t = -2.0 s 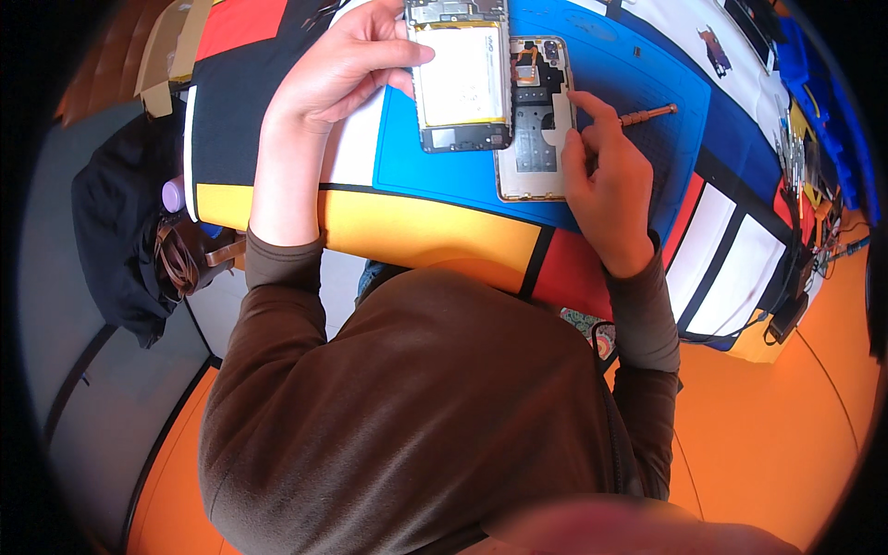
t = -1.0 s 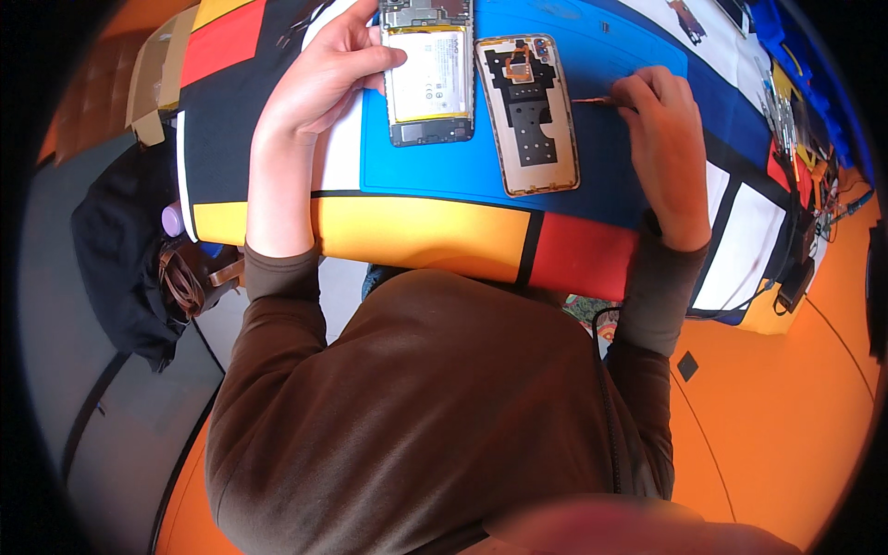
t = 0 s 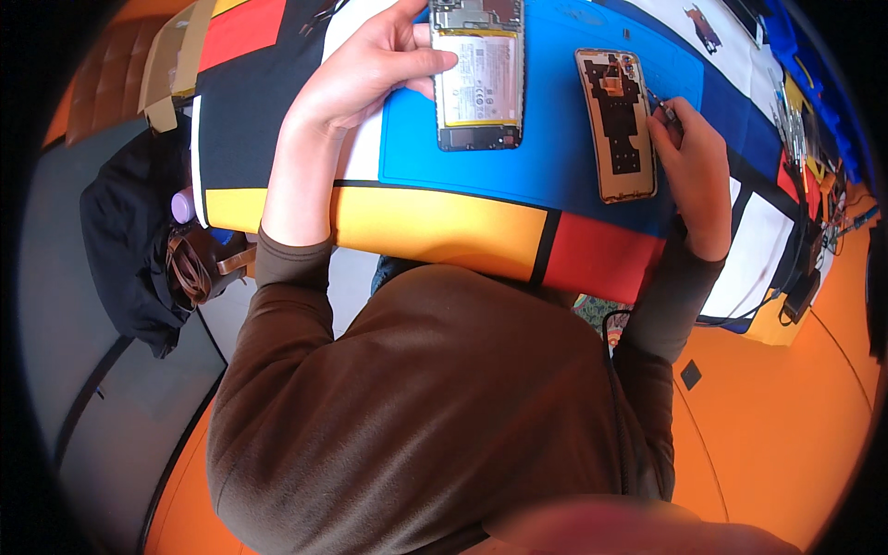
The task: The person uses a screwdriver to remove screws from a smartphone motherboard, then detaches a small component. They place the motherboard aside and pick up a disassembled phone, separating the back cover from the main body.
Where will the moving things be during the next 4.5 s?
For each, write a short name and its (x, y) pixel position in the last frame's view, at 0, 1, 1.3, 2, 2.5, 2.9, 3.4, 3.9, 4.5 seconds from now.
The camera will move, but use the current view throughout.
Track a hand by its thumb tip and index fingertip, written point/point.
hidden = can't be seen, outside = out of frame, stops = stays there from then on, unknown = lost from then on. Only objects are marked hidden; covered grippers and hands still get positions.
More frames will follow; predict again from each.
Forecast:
opened smartphone main body: (479, 69) (494, 80) (490, 84) (496, 86) (500, 81) stops
metal precision screwdriver: (666, 117) (677, 93) (614, 107) (543, 106) (556, 115) (573, 124) (593, 133) (587, 115) (725, 164)
white phone battery with yellow edges: (479, 79) (494, 91) (488, 95) (495, 94) (495, 94) (502, 89) (505, 86) (487, 81) (685, 109)
left hand: (451, 58)/outside (451, 61)/(424, 46) (463, 23)/outside (469, 55)/outside (471, 62)/outside (468, 61)/outside (460, 80)/outside (459, 73)/outside (469, 73)/outside
right hand: (652, 118)/(664, 119) (667, 86)/(668, 62) (575, 111)/(576, 105) (549, 125)/(524, 112) (543, 125)/(545, 127) (546, 132)/(527, 88) (556, 129)/(541, 91) (515, 116)/(538, 75) (666, 124)/(675, 146)

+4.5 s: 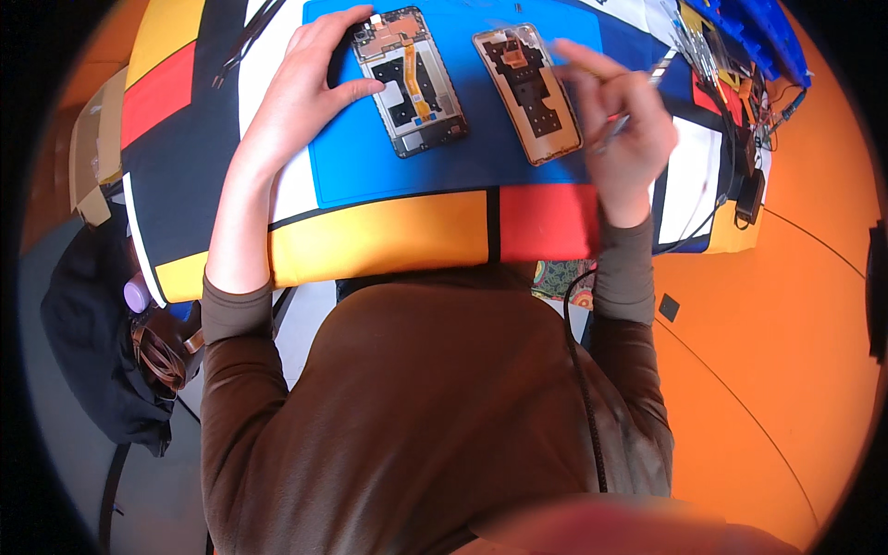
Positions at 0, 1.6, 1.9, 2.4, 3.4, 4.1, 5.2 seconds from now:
opened smartphone main body: (409, 82) (412, 81) (413, 80) (413, 82) (430, 95) (432, 94) (438, 96)
smartphone back cover: (529, 94) (534, 88) (556, 76) hidden hidden hidden hidden
metal precision screwdriver: (638, 96) (585, 79) (608, 75) (595, 84) (564, 106) (573, 97) (556, 86)
white phone battery with yellow edges: (588, 58) (536, 88) (558, 76) hidden hidden hidden hidden
left hand: (379, 83)/(380, 10) (379, 82)/(376, 8) (380, 80)/(377, 6) (378, 94)/(381, 8) (388, 111)/(391, 17) stops
right hand: (574, 77)/(588, 95) (515, 102)/(559, 84) (538, 88)/(587, 74) outside (553, 84)/(548, 88) (562, 84)/(556, 82) (551, 77)/(541, 72)

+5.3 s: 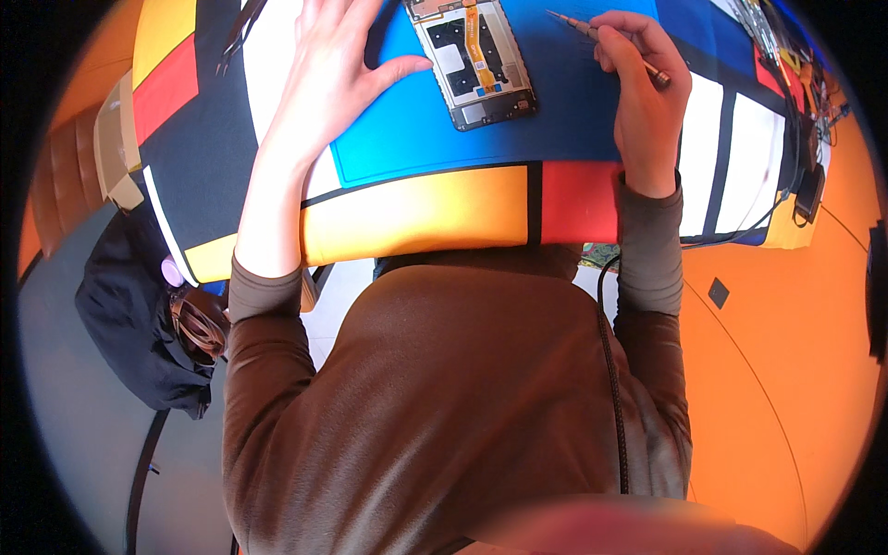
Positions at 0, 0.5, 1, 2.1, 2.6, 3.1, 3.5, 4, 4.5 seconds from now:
opened smartphone main body: (470, 57) (493, 44) (476, 35) (498, 57) (499, 56) (498, 51) stops
metal precision screwdriver: (613, 46) (638, 40) (658, 40) (621, 82) (606, 89) (594, 103) (590, 84) (589, 86) (592, 75)
left hand: (420, 67)/outside (476, 100)/(481, 34) (469, 100)/(460, 80) (508, 106)/(526, 58) (499, 105)/(505, 69) (503, 102)/(506, 65) (509, 103)/(510, 66) stops
right hand: (604, 32)/(595, 29) (623, 23)/(618, 29) (635, 14)/(636, 16) (603, 65)/(616, 61) (588, 76)/(602, 71) (575, 104)/(579, 96) (585, 73)/(619, 78) (562, 78)/(577, 73) (571, 44)/(595, 54)

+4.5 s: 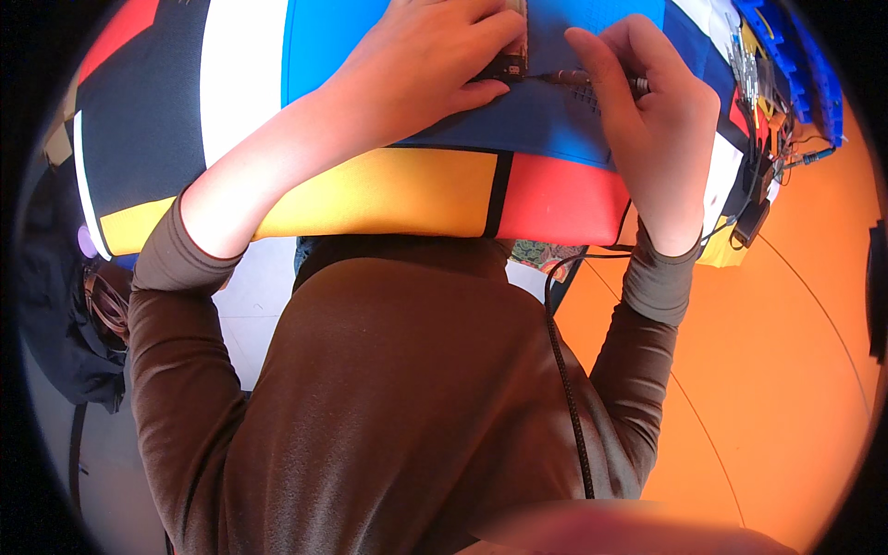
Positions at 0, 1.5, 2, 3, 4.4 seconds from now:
metal precision screwdriver: (591, 79) (583, 84) (582, 84) (573, 82) (571, 75)
right hand: (580, 44)/(601, 59) (592, 73)/(578, 42) (597, 70)/(573, 45) (570, 64)/(613, 84) (573, 104)/(585, 78)

